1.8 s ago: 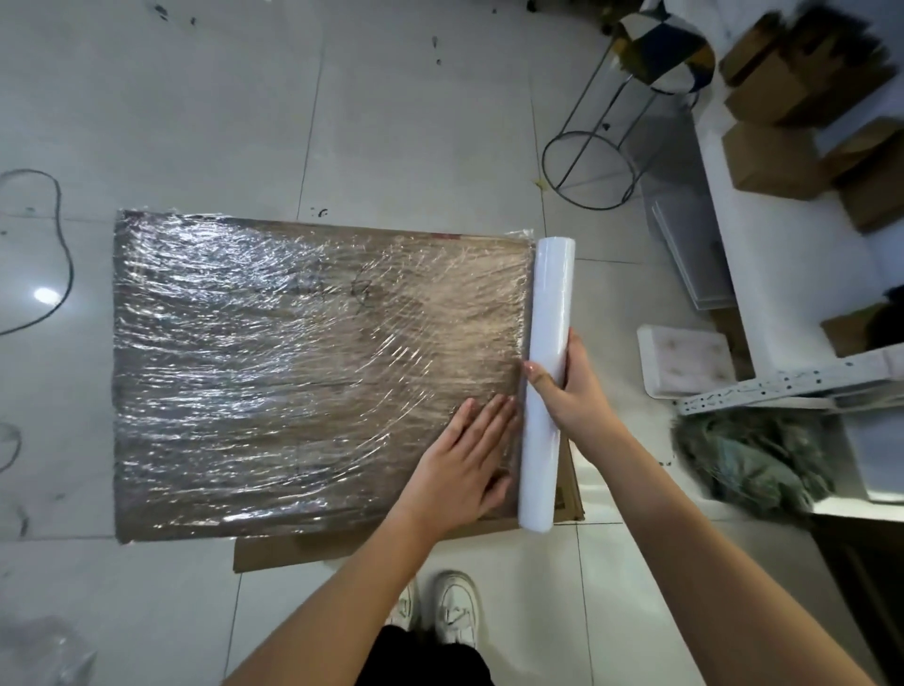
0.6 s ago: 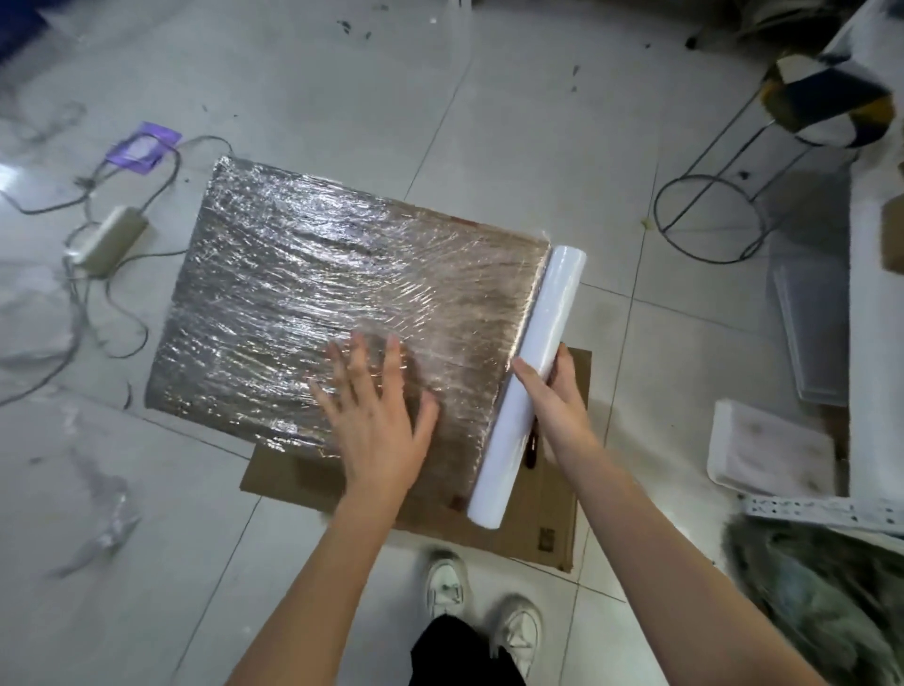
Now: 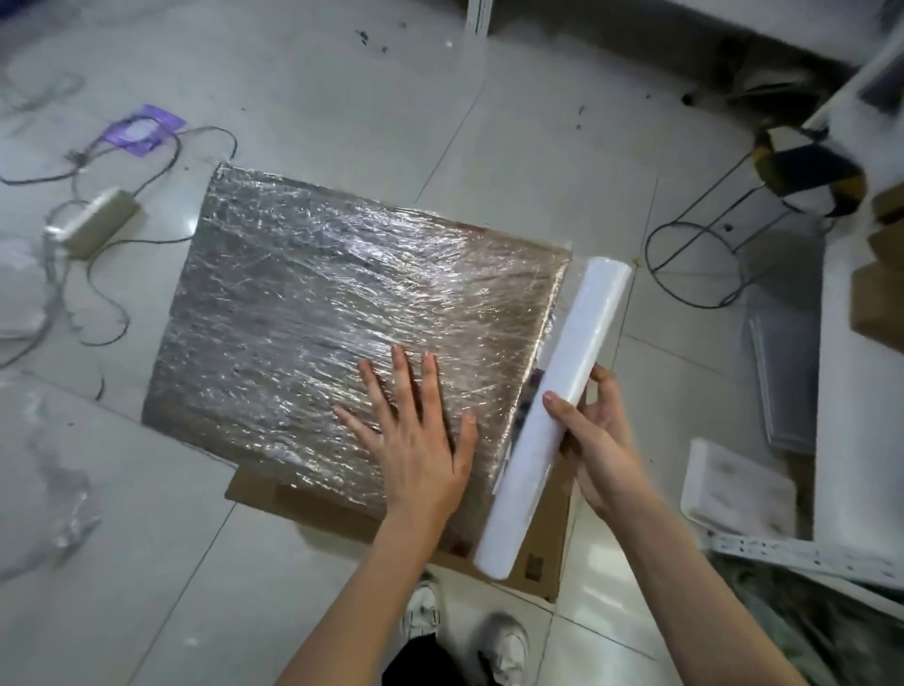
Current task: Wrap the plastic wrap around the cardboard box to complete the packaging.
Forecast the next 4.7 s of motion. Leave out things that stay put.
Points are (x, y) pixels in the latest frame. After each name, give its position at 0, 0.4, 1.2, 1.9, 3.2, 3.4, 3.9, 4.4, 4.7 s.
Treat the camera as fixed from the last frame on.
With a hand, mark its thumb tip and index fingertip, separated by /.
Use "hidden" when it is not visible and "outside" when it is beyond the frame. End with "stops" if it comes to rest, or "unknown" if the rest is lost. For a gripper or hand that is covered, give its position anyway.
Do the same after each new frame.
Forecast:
white roll of plastic wrap: (554, 416) (561, 377) (613, 349) (469, 390) (507, 382) (489, 411) (455, 451) (475, 427) (495, 392)
left hand: (465, 397)/(421, 350) (459, 383)/(402, 337) (532, 380)/(428, 342) (397, 358)/(286, 343) (398, 404)/(308, 415) (364, 447)/(306, 442) (331, 533)/(285, 520) (355, 556)/(297, 533) (350, 538)/(298, 535)
right hand: (545, 402)/(565, 363) (547, 367)/(564, 318) (583, 331)/(600, 260) (422, 360)/(461, 341) (480, 345)/(444, 260) (455, 408)/(390, 369) (472, 486)/(406, 433) (483, 481)/(487, 453) (528, 426)/(491, 427)

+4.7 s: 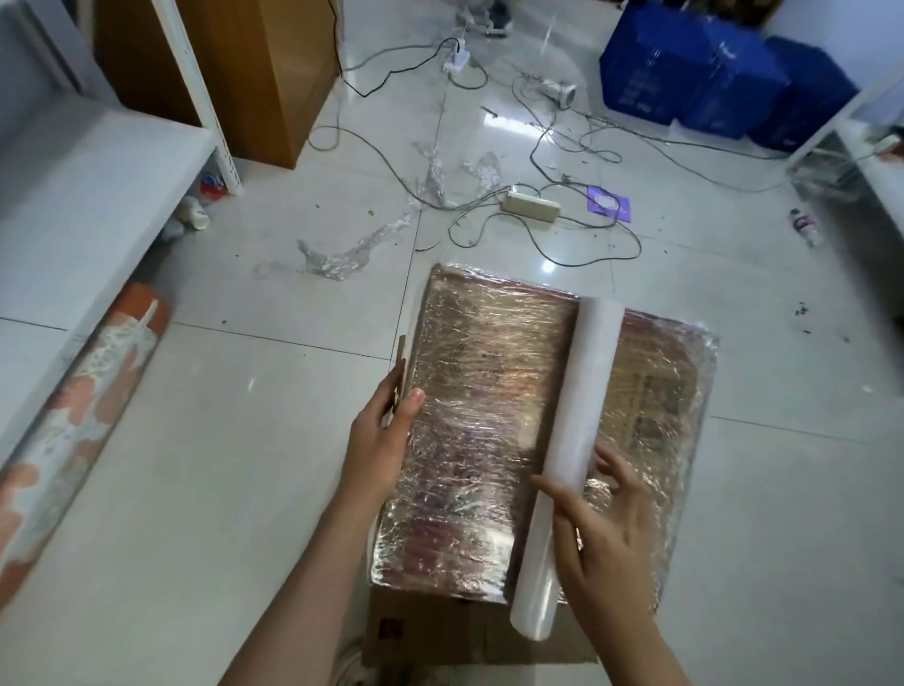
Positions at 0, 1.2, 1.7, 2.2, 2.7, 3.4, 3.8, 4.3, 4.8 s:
white roll of plastic wrap: (568, 464) (653, 451) (658, 448) (662, 443) (692, 446) (725, 454) (713, 444) (690, 447) (684, 441)
left hand: (427, 385)/(409, 361) (425, 359)/(421, 345) (542, 432)/(522, 368) (596, 481)/(577, 413) (634, 485)/(624, 420) (652, 447)/(646, 389) (657, 436)/(640, 379) (678, 461)/(665, 394) (718, 500)/(695, 452)
right hand: (552, 504)/(535, 475) (672, 486)/(664, 459) (620, 491)/(675, 464) (625, 477)/(680, 448) (671, 483)/(711, 444) (708, 489)/(726, 454) (699, 468)/(727, 436) (699, 458)/(704, 430) (693, 452)/(690, 423)

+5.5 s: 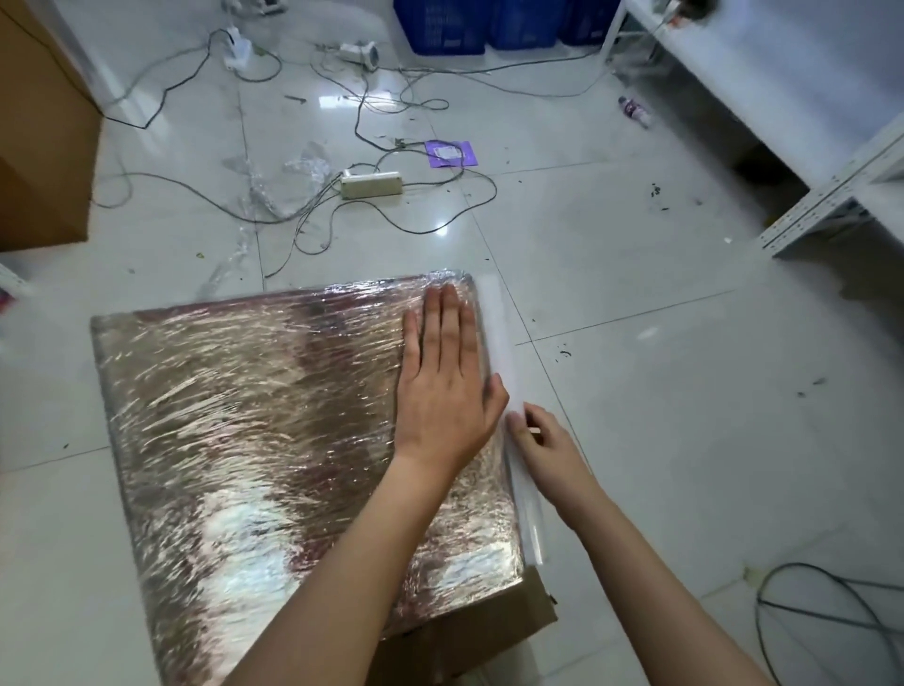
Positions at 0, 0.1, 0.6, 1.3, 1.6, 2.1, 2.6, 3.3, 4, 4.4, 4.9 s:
white roll of plastic wrap: (513, 416) (512, 415) (505, 424) (492, 405) (492, 408) (477, 368) (467, 316) (430, 463) (413, 571) (412, 560) (401, 519)
left hand: (489, 368)/(454, 298) (492, 371)/(458, 300) (499, 382)/(463, 318) (502, 407)/(389, 401) (499, 417)/(389, 410) (475, 386)/(350, 413) (476, 345)/(348, 401) (417, 545)/(321, 629) outside (419, 684)/outside (423, 675)/outside
right hand: (508, 408)/(500, 404) (515, 408)/(505, 403) (500, 430)/(499, 411) (491, 416)/(477, 421) (482, 435)/(482, 427) (472, 388)/(473, 368) (468, 345)/(467, 317) (443, 495)/(424, 446) (430, 592)/(383, 601) (423, 585)/(372, 575) (410, 553)/(392, 527)

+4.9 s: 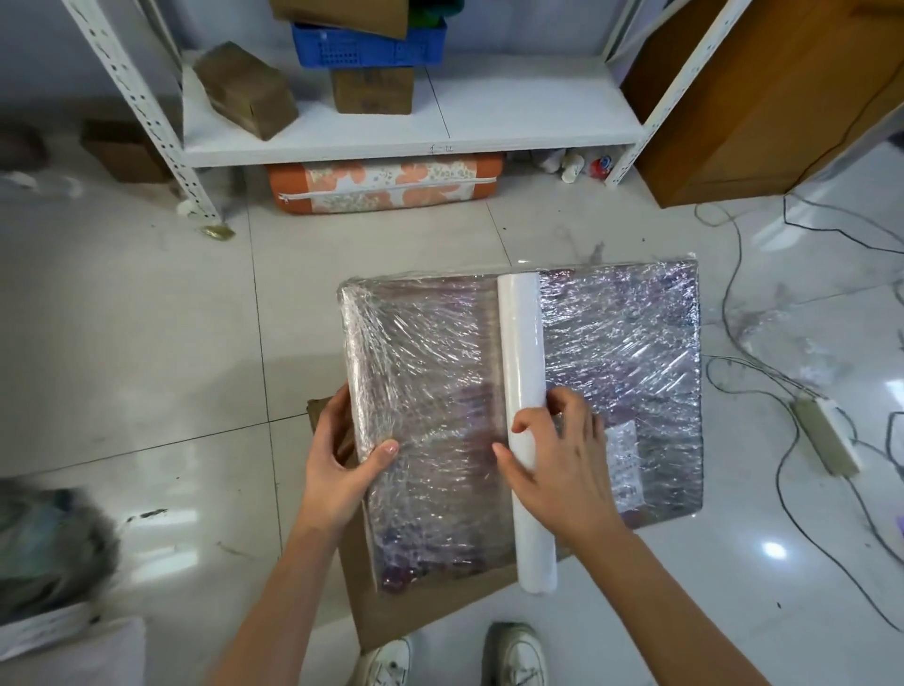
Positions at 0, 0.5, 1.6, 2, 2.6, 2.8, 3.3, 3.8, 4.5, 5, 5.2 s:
white roll of plastic wrap: (528, 430) (560, 434) (626, 437) (634, 424) (630, 426) (649, 421) (652, 428) (661, 425) (651, 407) (653, 419) (667, 423)
left hand: (409, 446)/(359, 384) (430, 428)/(374, 379) (523, 448)/(496, 399) (528, 449)/(498, 397) (521, 459)/(499, 406) (523, 457)/(499, 404) (612, 422)/(599, 365) (602, 372)/(587, 319) (536, 507)/(520, 453) (609, 444)/(601, 386) (616, 450)/(606, 395)
right hand: (496, 441)/(521, 421) (541, 489)/(547, 462) (602, 454)/(637, 374) (613, 447)/(638, 369) (608, 397)/(654, 374) (638, 394)/(661, 351) (639, 413)/(619, 388) (634, 426)/(629, 385) (608, 416)/(626, 371) (621, 438)/(634, 377) (646, 437)/(641, 393)

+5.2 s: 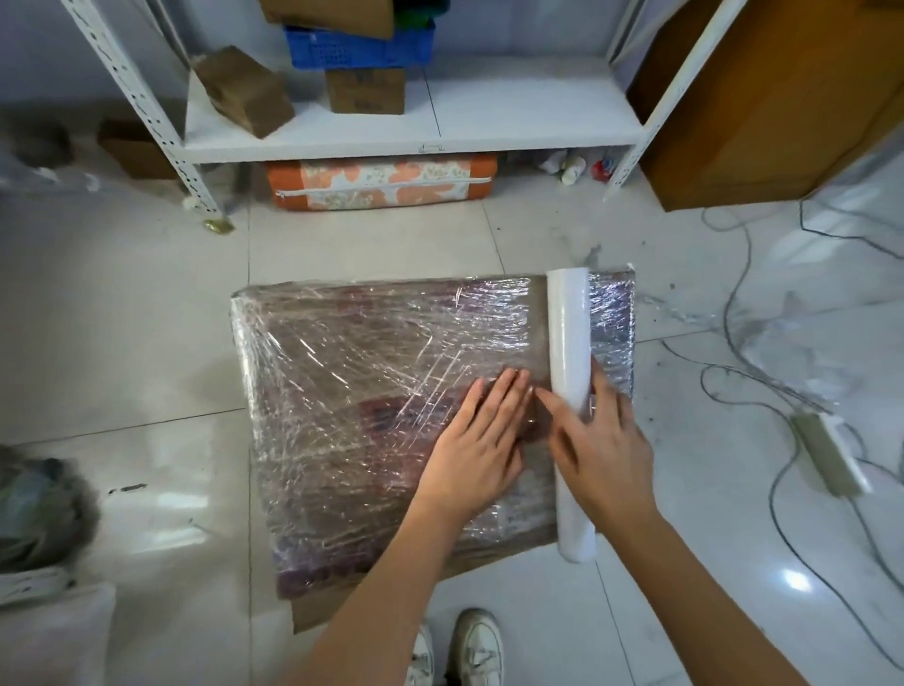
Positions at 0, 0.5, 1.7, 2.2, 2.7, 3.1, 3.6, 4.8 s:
white roll of plastic wrap: (572, 412) (607, 415) (657, 397) (636, 385) (631, 376) (636, 375) (633, 376) (727, 263)
left hand: (521, 437)/(516, 381) (528, 439)/(523, 384) (611, 383)/(593, 332) (620, 334)/(596, 284) (608, 442)/(593, 392) (619, 464)/(602, 408) (615, 399)/(538, 364) (696, 301)/(596, 294)
right hand: (553, 426)/(546, 380) (593, 416)/(619, 396) (646, 390)/(650, 356) (645, 376)/(626, 358) (642, 361)/(622, 343) (640, 369)/(621, 346) (609, 355)/(600, 344) (704, 260)/(686, 249)

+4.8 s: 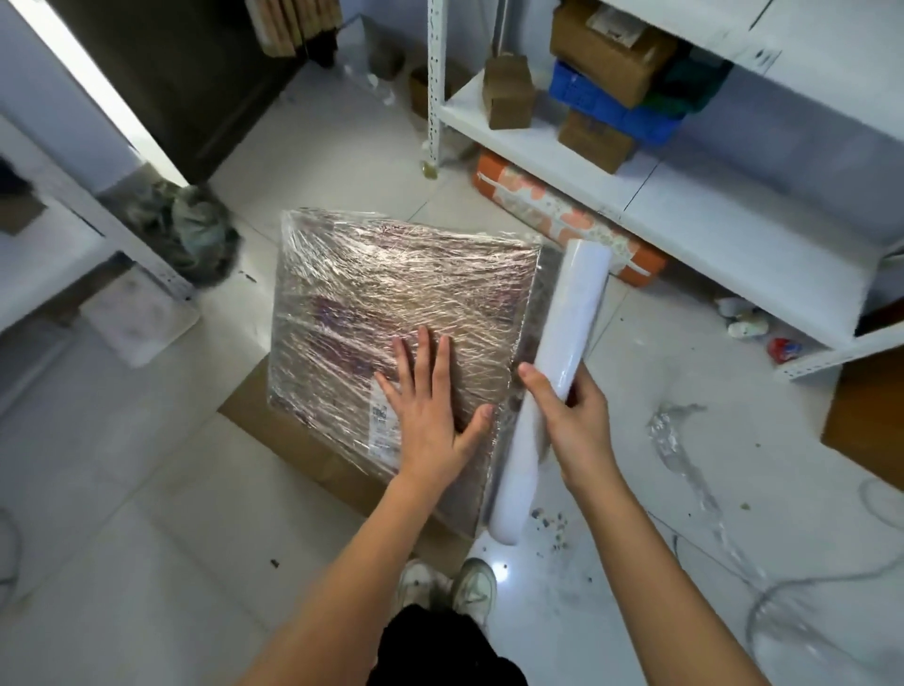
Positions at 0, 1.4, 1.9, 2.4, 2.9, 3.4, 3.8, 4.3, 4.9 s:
white roll of plastic wrap: (547, 389) (333, 359) (222, 400) (209, 384) (262, 366) (334, 370) (349, 358) (379, 342) (414, 307)
left hand: (492, 389)/(447, 332) (305, 362)/(252, 320) (213, 398)/(197, 378) (188, 388)/(167, 373) (186, 367)/(189, 374) (250, 378)/(246, 389) (251, 390)/(246, 394) (256, 398)/(242, 404) (261, 402)/(239, 403)
right hand: (521, 366)/(531, 356) (291, 333)/(346, 334) (171, 380)/(240, 359) (186, 366)/(177, 318) (236, 373)/(202, 328) (314, 384)/(293, 363) (351, 384)/(318, 345) (383, 363)/(365, 346) (430, 333)/(407, 308)

